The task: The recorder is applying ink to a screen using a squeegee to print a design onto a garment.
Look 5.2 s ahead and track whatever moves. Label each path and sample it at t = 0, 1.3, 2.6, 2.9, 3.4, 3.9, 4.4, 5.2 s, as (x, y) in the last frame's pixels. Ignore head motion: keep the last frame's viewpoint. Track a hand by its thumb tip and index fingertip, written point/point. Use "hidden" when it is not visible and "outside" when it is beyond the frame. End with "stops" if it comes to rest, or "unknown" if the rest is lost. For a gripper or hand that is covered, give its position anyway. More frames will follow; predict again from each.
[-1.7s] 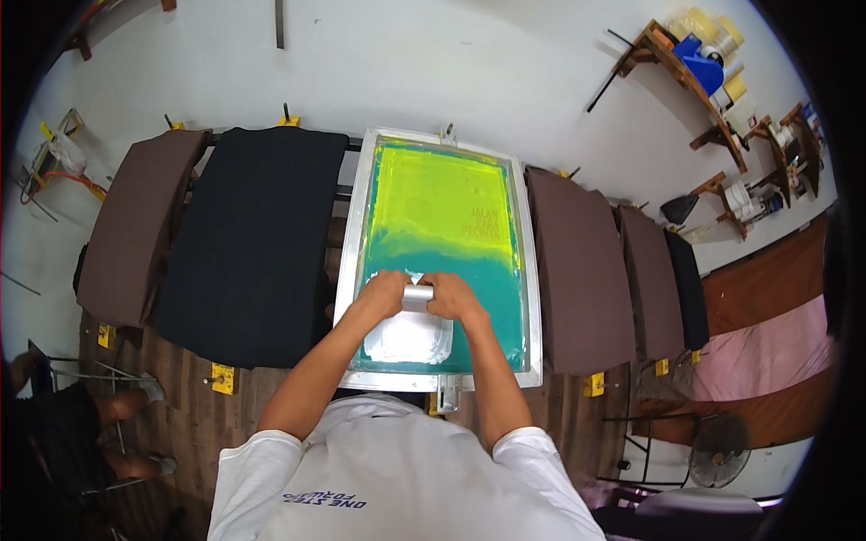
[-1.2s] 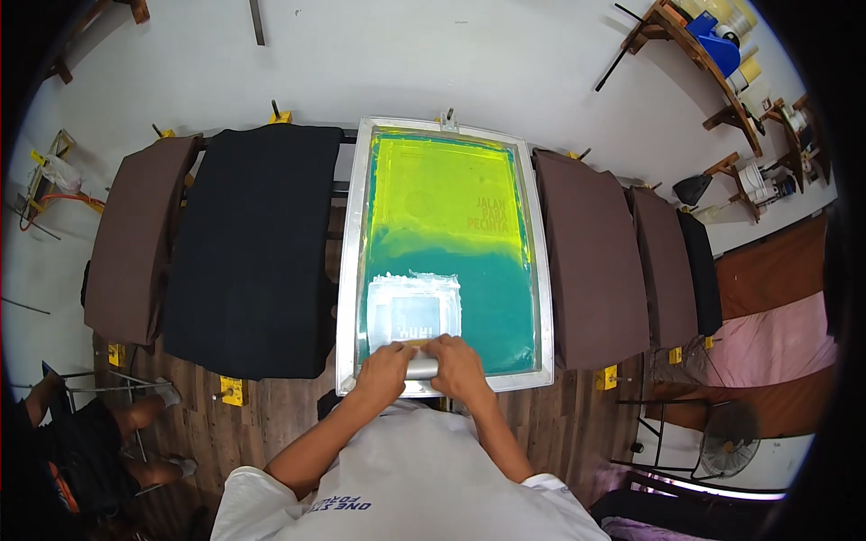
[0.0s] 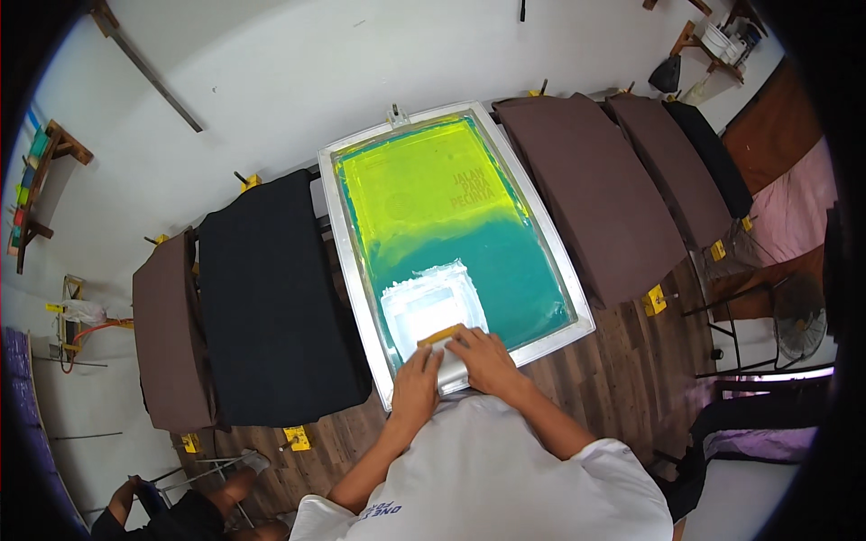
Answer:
metal-handled squeegee: (448, 356) (435, 320) (439, 323) (449, 348) (434, 306) (443, 328) (457, 359) (448, 346)
left hand: (429, 379)/(439, 353) (415, 334)/(425, 313) (416, 338)/(427, 315) (430, 372)/(438, 344) (413, 319)/(423, 298) (423, 347)/(432, 323) (437, 376)/(447, 358) (429, 360)/(437, 339)
right hand: (471, 365)/(451, 348) (454, 323)/(438, 306) (466, 327)/(443, 310) (475, 358)/(451, 335) (453, 307)/(438, 295) (465, 337)/(447, 316) (479, 364)/(462, 349) (474, 346)/(454, 333)

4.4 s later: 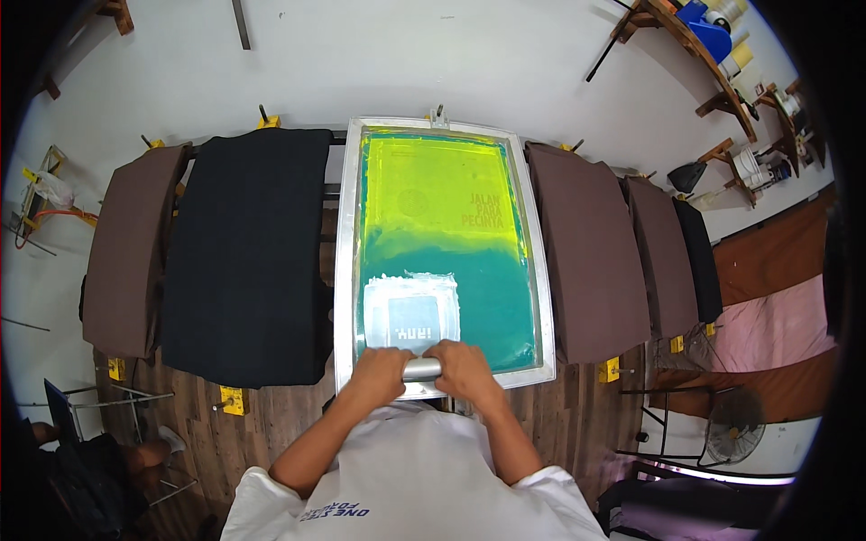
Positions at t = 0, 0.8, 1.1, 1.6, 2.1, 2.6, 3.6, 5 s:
metal-handled squeegee: (422, 368) (418, 353) (412, 306) (414, 322) (417, 345) (421, 367) stops
left hand: (397, 378)/(412, 364) (395, 361)/(410, 343) (387, 313)/(405, 300) (387, 326)/(404, 310) (392, 349)/(406, 333) (395, 374)/(411, 357) (402, 377)/(413, 358) (405, 379)/(412, 365)
right hand: (442, 379)/(429, 360) (442, 361)/(427, 342) (431, 312)/(421, 297) (431, 329)/(421, 311) (437, 354)/(424, 330) (441, 377)/(428, 354) (472, 398)/(457, 404) (471, 403)/(461, 413)

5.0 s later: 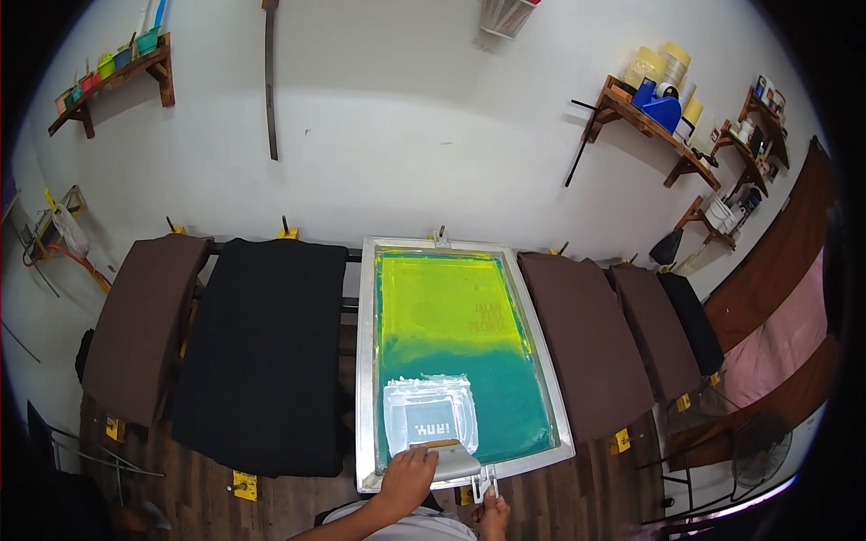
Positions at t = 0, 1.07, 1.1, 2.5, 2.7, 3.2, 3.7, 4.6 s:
right hand: (488, 493)/(478, 504) (492, 485)/(483, 497) (492, 485)/(483, 497) (494, 484)/(486, 495) (496, 482)/(486, 494) (495, 488)/(477, 505) (449, 476)/(445, 449) (454, 464)/(441, 444)

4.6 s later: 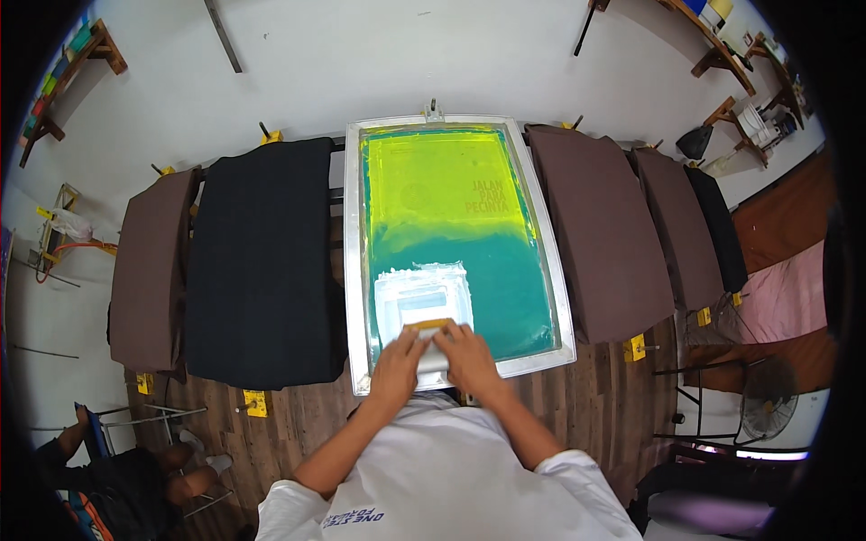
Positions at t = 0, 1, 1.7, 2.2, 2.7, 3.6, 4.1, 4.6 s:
metal-handled squeegee: (432, 346) (435, 322) (441, 319) (434, 338) (429, 309) (434, 336) (432, 322) (436, 367)
left hand: (408, 366)/(426, 341) (413, 329)/(430, 315) (419, 318)/(436, 314) (408, 357)/(426, 329) (403, 315)/(420, 299) (408, 350)/(426, 326) (408, 329)/(424, 311) (411, 378)/(427, 355)
right hand: (453, 362)/(438, 340) (458, 327)/(443, 313) (459, 328)/(454, 311) (456, 354)/(440, 330) (450, 314)/(439, 298) (457, 353)/(440, 325) (454, 331)/(439, 312) (459, 377)/(442, 357)

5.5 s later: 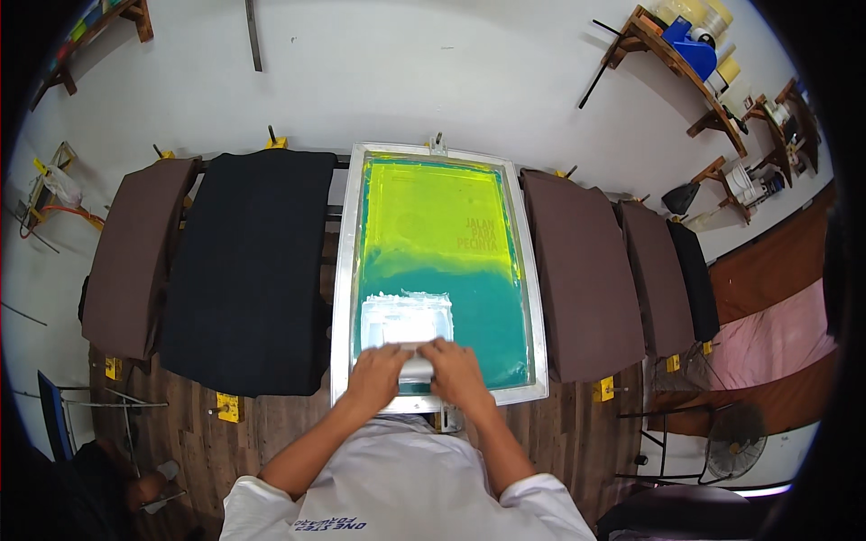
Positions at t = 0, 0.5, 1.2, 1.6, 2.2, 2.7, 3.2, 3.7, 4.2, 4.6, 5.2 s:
metal-handled squeegee: (415, 365) (412, 392) (412, 350) (408, 357) (410, 368) (411, 383) (410, 386) (409, 393) (409, 329) (410, 390) (410, 350)
left hand: (390, 374)/(408, 353) (391, 405)/(410, 381) (388, 374)/(407, 343) (384, 383)/(405, 350) (385, 395)/(406, 362) (386, 406)/(408, 373) (384, 412)/(406, 379) (385, 417)/(406, 387) (388, 331)/(406, 315) (385, 405)/(403, 377) (389, 357)/(403, 338)
right hand: (437, 376)/(421, 352) (433, 406)/(419, 378) (430, 367)/(417, 335) (426, 375)/(413, 346) (425, 389)/(413, 360) (426, 401)/(416, 371) (426, 406)/(414, 377) (426, 406)/(416, 384) (427, 337)/(414, 320) (427, 404)/(414, 379) (428, 366)/(415, 338)

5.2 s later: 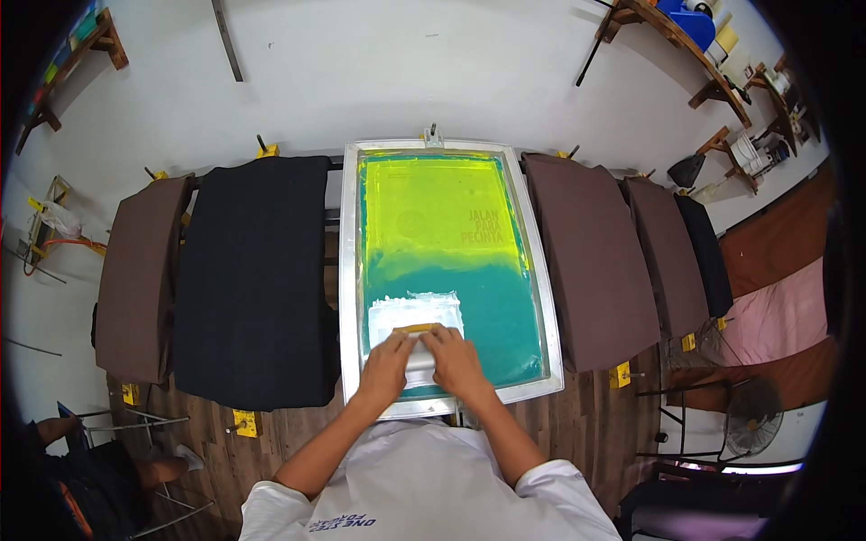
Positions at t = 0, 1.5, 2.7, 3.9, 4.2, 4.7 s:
metal-handled squeegee: (419, 352) (426, 393) (421, 371) (427, 375) (414, 346) (421, 356)
left hand: (399, 361)/(411, 341) (405, 399)/(418, 383) (398, 385)/(413, 364) (399, 382)/(419, 369) (389, 350)/(409, 334) (395, 364)/(413, 346)
right hand: (440, 366)/(424, 339) (446, 400)/(432, 380) (441, 384)/(427, 361) (447, 385)/(433, 366) (436, 353)/(422, 331) (445, 364)/(427, 342)

